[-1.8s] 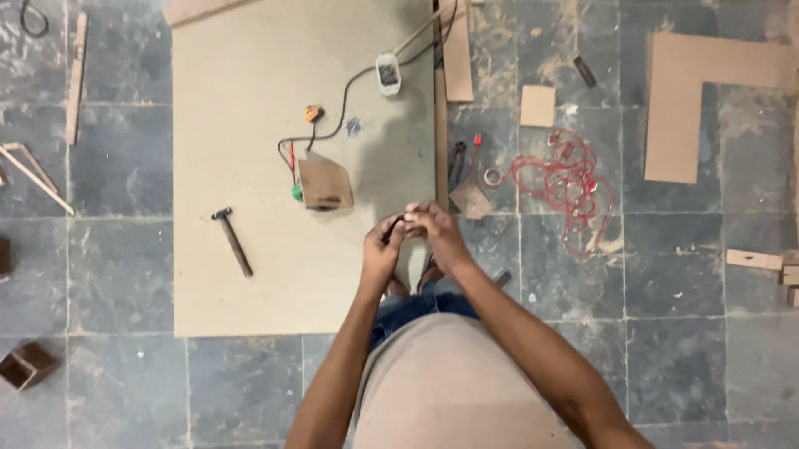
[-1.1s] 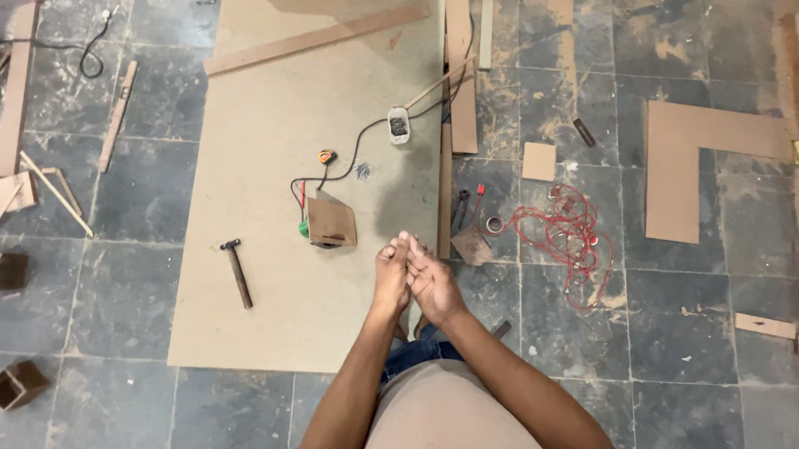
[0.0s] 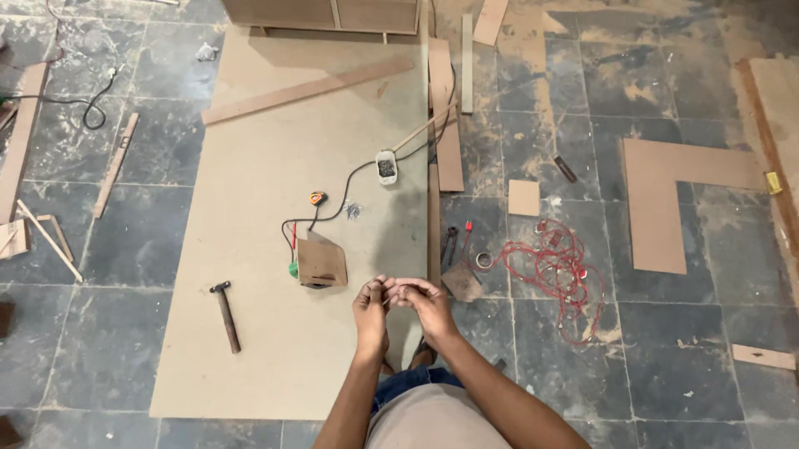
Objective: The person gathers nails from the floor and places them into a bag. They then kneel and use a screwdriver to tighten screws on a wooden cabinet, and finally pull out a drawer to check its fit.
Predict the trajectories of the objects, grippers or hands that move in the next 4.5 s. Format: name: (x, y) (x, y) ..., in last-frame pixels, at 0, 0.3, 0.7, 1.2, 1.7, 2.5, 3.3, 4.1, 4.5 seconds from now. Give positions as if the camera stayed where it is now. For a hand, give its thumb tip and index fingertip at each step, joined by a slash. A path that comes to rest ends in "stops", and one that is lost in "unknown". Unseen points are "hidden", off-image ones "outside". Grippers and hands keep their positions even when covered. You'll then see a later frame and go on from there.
left hand: (376, 282)/(385, 277) (374, 286)/(384, 279) (379, 288)/(391, 284) (385, 282)/(397, 279) (385, 284)/(397, 281) outside outside (607, 441)/(641, 435) outside
right hand: (406, 290)/(399, 284) (404, 296)/(397, 291) (397, 299)/(392, 296) (403, 300)/(399, 301) (402, 289)/(391, 280) (325, 362)/(300, 359) (281, 422)/(287, 428) (326, 429)/(341, 425) (319, 434)/(333, 429)

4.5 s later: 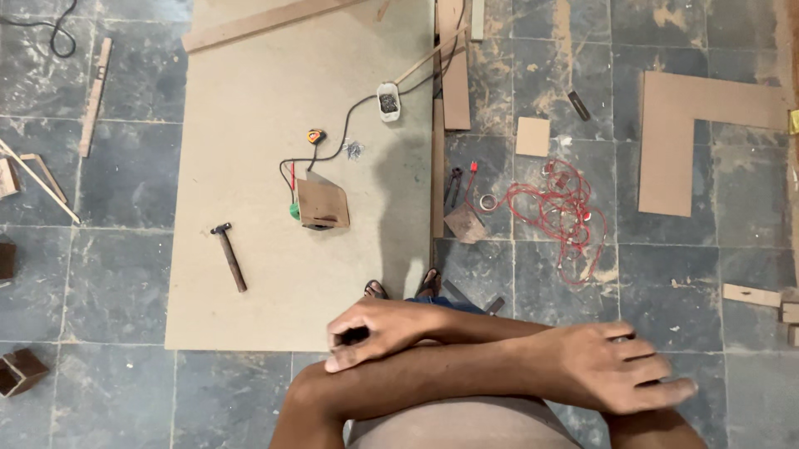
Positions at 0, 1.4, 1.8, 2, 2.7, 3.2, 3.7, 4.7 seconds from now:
green circular saw with wooden base plate: (321, 202) (321, 202) (321, 202) (321, 202) (317, 205) (347, 201) (479, 191) (508, 207)
black power cord: (347, 122) (347, 122) (347, 122) (347, 122) (305, 159) (317, 103) hidden hidden
left hand: (646, 390)/(693, 388) (369, 311)/(352, 324) (296, 337)/(291, 354) (245, 251)/(244, 265) (289, 180)/(290, 185) (321, 32)/(322, 38) (496, 87)/(494, 85) (399, 203)/(389, 182)
right hand: (335, 368)/(348, 363) (450, 317)/(475, 316) (417, 307)/(437, 318) (320, 235)/(317, 252) (314, 216)/(315, 217) (344, 212)/(347, 213) (478, 199)/(474, 201) (514, 209)/(518, 205)

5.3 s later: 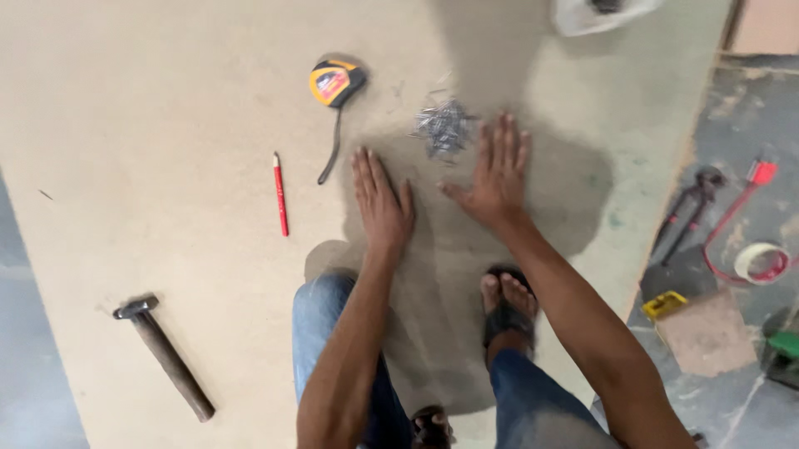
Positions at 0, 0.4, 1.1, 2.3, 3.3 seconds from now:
bunch of small steel nails: (444, 128) (444, 128) (428, 159) (441, 149) (422, 142)
left hand: (410, 183)/(375, 153) (381, 115)/(360, 81) (402, 213)/(382, 184) (409, 189)/(389, 155) (399, 186)/(379, 158)
right hand: (440, 188)/(486, 125) (419, 133)/(446, 74) (424, 173)/(402, 138) (450, 152)/(443, 135) (406, 148)/(407, 141)

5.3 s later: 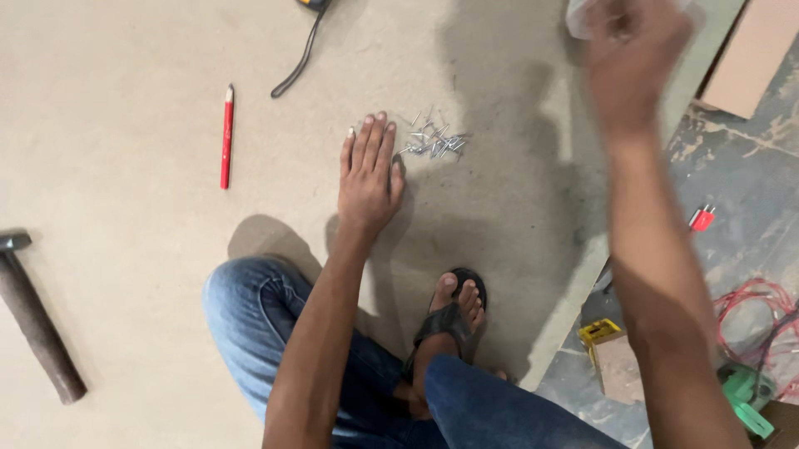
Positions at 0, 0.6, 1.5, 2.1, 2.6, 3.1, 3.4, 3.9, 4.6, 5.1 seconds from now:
bunch of small steel nails: (434, 140) (434, 140) (435, 134) (435, 143) (441, 141) (441, 141) (432, 140) (417, 141) (419, 144) (429, 157)
left hand: (394, 164)/(387, 124) (393, 160)/(385, 119) (384, 158)/(375, 119) (383, 159)/(376, 123) (384, 160)/(375, 121) (385, 161)/(374, 137) (393, 162)/(389, 145) (377, 159)/(376, 127) stops
right hand: (595, 5)/(605, 10) (437, 141)/(459, 78) (458, 140)/(422, 100) (442, 141)/(433, 129) outside (480, 149)/(474, 113) (444, 148)/(437, 122) (419, 152)/(420, 110) (407, 156)/(415, 132) (434, 182)/(419, 153)

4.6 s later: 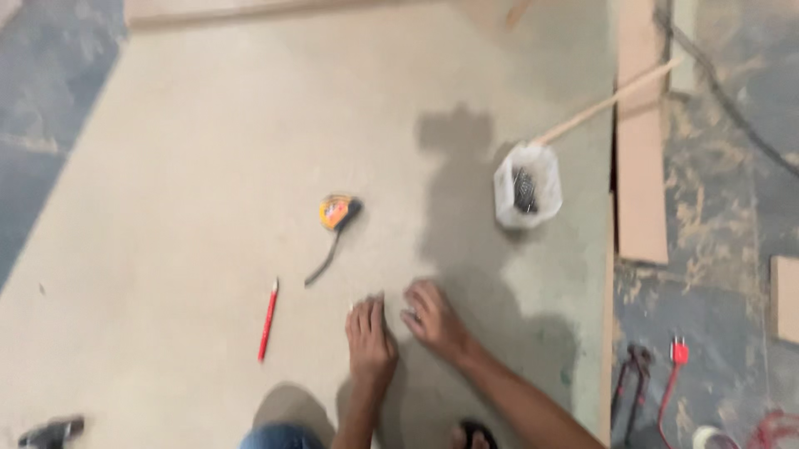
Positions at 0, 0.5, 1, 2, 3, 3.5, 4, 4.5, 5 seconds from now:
bunch of small steel nails: (411, 307) (420, 315) (429, 314) (425, 320) (425, 317) (428, 319) (424, 313) (435, 326) (435, 326)
right hand: (404, 318)/(409, 300) (429, 337)/(414, 315) (431, 306)/(428, 300) (526, 195)/(524, 186) (419, 322)/(424, 299) (439, 342)/(426, 319) (429, 326)/(427, 318) (539, 192)/(537, 192) (449, 332)/(441, 309)

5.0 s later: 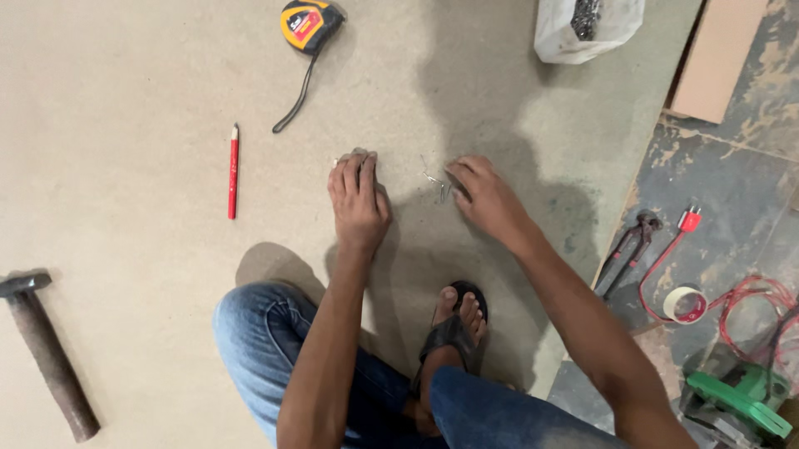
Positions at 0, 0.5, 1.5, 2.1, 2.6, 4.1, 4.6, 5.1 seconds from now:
bunch of small steel nails: (441, 187) (431, 175) (462, 161) (453, 179) (446, 194) hidden hidden hidden
left hand: (374, 188)/(371, 156) (375, 185)/(370, 152) (399, 205)/(395, 190) (409, 218)/(405, 212) (456, 214)/(454, 194) (447, 110)/(434, 78) (454, 102)/(437, 63) (463, 102)/(442, 53)
right hand: (456, 194)/(449, 167) (428, 189)/(428, 148) (458, 166)/(459, 164) (448, 198)/(445, 176) (452, 187)/(441, 189) (568, 84)/(603, 60) (563, 86)/(602, 62) (596, 87)/(639, 53)

